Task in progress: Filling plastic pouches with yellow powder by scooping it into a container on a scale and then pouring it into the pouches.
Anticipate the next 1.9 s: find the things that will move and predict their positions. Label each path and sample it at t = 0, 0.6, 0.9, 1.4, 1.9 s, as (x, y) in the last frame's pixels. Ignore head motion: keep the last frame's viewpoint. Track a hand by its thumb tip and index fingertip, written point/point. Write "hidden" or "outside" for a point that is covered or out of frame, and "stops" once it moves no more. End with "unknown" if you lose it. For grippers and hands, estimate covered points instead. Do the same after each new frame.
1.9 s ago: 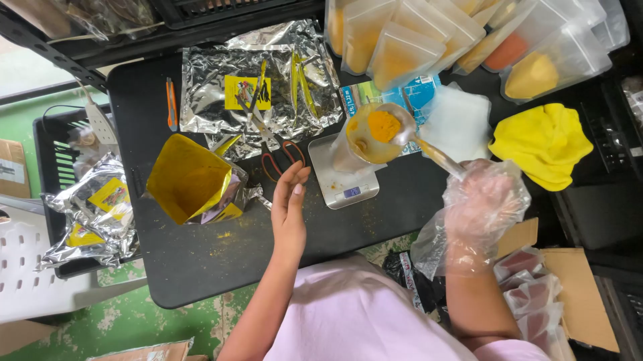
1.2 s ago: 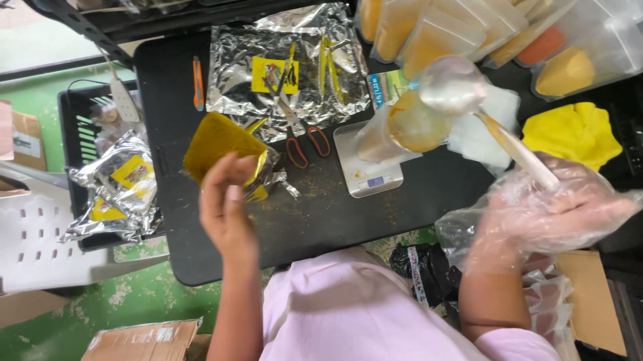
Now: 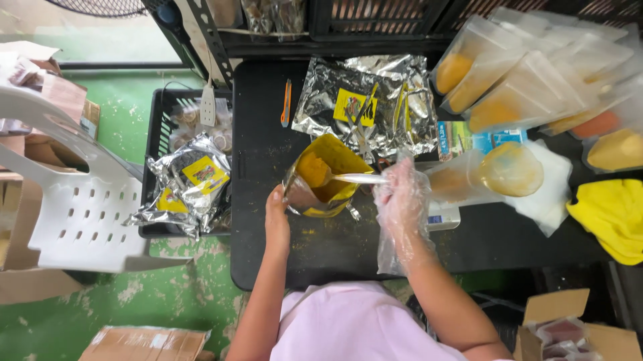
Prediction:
metal spoon: (340, 178) (380, 171) (535, 171) (543, 186) (591, 184)
open foil bag of yellow powder: (323, 178) (328, 178) (338, 186) stops
left hand: (275, 195)/(280, 188) (282, 210)/(288, 199) (373, 210)/(383, 207) (432, 214)/(440, 211) (422, 214)/(429, 210)
right hand: (407, 158)/(389, 186) (477, 156)/(457, 189) outside/(629, 231) (627, 223)/(622, 227) outside

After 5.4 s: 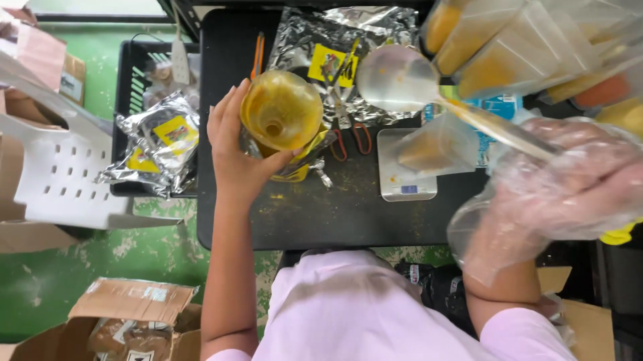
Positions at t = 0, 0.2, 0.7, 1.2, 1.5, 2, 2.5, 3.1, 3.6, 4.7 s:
metal spoon: (444, 101) (358, 114) (347, 134) (496, 152) (473, 150) (471, 149) (519, 139) (416, 98) (340, 126) (425, 99)
translucent plastic funnel: (280, 111) (281, 128) (291, 139) (284, 119) (293, 123) (292, 128) (284, 128) (267, 123) (228, 126) (391, 75)
left hand: (295, 147)/(248, 88) (294, 162)/(254, 102) (298, 173)/(265, 113) (304, 153)/(253, 101) (316, 153)/(258, 106) (318, 161)/(258, 113) (307, 159)/(254, 114) (289, 156)/(237, 109) (266, 155)/(190, 112) (395, 97)/(367, 56)
right hand: (575, 151)/(613, 141) (467, 143)/(489, 155) (450, 136)/(465, 140) (552, 161)/(558, 169) (506, 149)/(510, 158) (513, 145)/(517, 151) outside (566, 81)/(538, 94) (355, 215)/(378, 206) (438, 119)/(440, 102)

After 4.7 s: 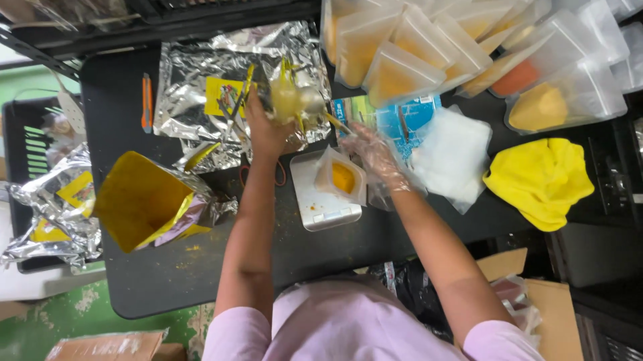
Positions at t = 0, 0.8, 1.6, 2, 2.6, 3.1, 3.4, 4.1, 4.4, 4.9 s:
clear zip pouch with yellow powder: (341, 176) (369, 179) (443, 199) (474, 209) (474, 209) (474, 209) (461, 212) (459, 205) (452, 229) (456, 237)
yellow cloth with black trim: (540, 180) (540, 180) (540, 180) (557, 178) (583, 208) (595, 215) (505, 231) (494, 221) (492, 224) (480, 206)
left hand: (295, 121)/(250, 85) (378, 201)/(344, 137) (452, 220)/(420, 165) (465, 240)/(419, 182) (623, 162)/(626, 154) (477, 155)/(494, 144) (448, 192)/(455, 182) (461, 228)/(467, 225) (454, 209)/(456, 199) (461, 216)/(464, 212)
right hand: (344, 137)/(344, 117) (432, 216)/(429, 212) (511, 205)/(518, 199) (517, 176)/(531, 173) outside outside (460, 196)/(446, 175) (478, 192)/(491, 188) (464, 210)/(458, 196) (450, 213)/(444, 195)

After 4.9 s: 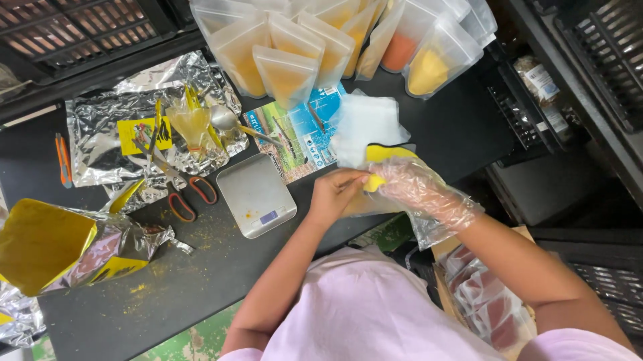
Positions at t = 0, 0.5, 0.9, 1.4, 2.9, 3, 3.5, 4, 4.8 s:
clear zip pouch with yellow powder: (368, 201) (377, 179) (370, 198) (362, 172) (348, 162) (345, 167) (344, 165) (311, 96) (310, 74)
yellow cloth with black trim: (397, 170) (412, 192) (402, 194) (398, 190) (432, 154) stops
left hand: (368, 181)/(369, 176) (365, 183)/(368, 179) (366, 174)/(369, 166) (352, 165)/(357, 159) (333, 155)/(326, 155) (336, 157)/(330, 157) (331, 169)/(322, 167) (308, 92)/(290, 93) (308, 93)/(311, 100)
right hand: (375, 185)/(367, 171) (376, 165)/(375, 154) (364, 175)/(361, 151) (389, 159)/(390, 145) (358, 145)/(376, 155) (349, 154)/(369, 157) (364, 161)/(374, 165) (325, 93)/(336, 97) (334, 104)/(345, 78)

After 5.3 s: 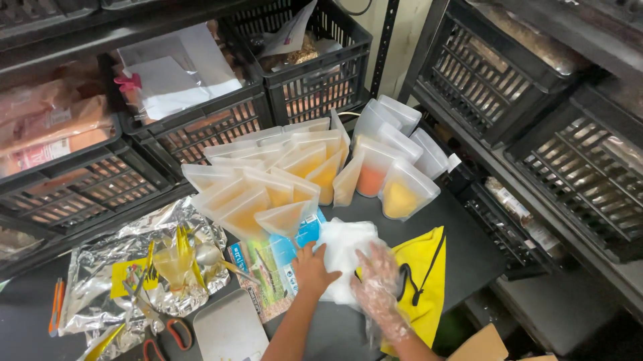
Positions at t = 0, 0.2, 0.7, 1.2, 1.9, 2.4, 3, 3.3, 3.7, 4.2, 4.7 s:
empty clear zip pouch: (345, 256) (346, 257) (335, 267) (340, 295) (226, 306) outside outside outside outside outside outside
yellow cloth with black trim: (417, 283) (412, 282) (415, 273) (426, 247) stops
left hand: (341, 270)/(323, 244) (324, 267)/(305, 239) (297, 260)/(301, 262) (352, 300)/(345, 292) (232, 307)/(226, 317) (179, 357)/(177, 356) outside/(134, 352) (168, 345)/(161, 343) outside/(154, 360) outside/(167, 348) outside/(180, 330)
right hand: (351, 272)/(358, 248) (379, 281)/(400, 253) (421, 237)/(430, 243) (336, 293)/(340, 287) (256, 307)/(272, 303) outside/(218, 344) outside outside outside outside (152, 325)/(152, 319)

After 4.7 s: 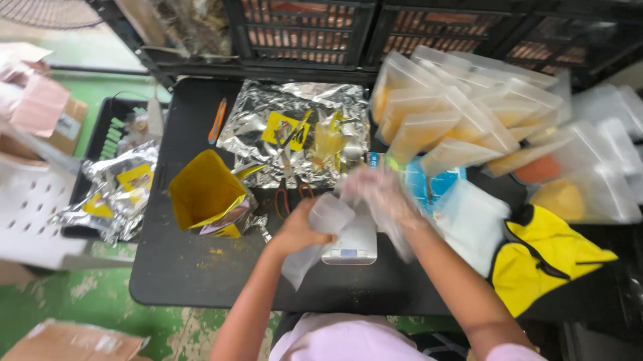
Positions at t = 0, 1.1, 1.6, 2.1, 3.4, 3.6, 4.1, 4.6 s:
metal spoon: (360, 158) (360, 158) (363, 165) (354, 165) hidden hidden (262, 202) (270, 196)
translucent plastic funnel: (329, 140) (347, 202) (270, 231) (144, 242) (178, 219) (178, 215) (142, 212) (148, 216)
empty clear zip pouch: (318, 233) (336, 240) (267, 267) (159, 276) (165, 267) (162, 264) (126, 251) (121, 245)
left hand: (333, 244)/(326, 204) (356, 242)/(331, 194) (285, 267)/(257, 231) (167, 271)/(145, 246) (172, 265)/(179, 225) (171, 263)/(174, 217) (147, 251)/(125, 208) (140, 253)/(104, 194)
right hand: (346, 191)/(346, 186) (367, 231)/(360, 213) (366, 191)/(370, 169) (385, 199)/(380, 212) (222, 206)/(234, 211) (230, 199)/(229, 206) (279, 201)/(267, 227) (296, 192)/(285, 224)

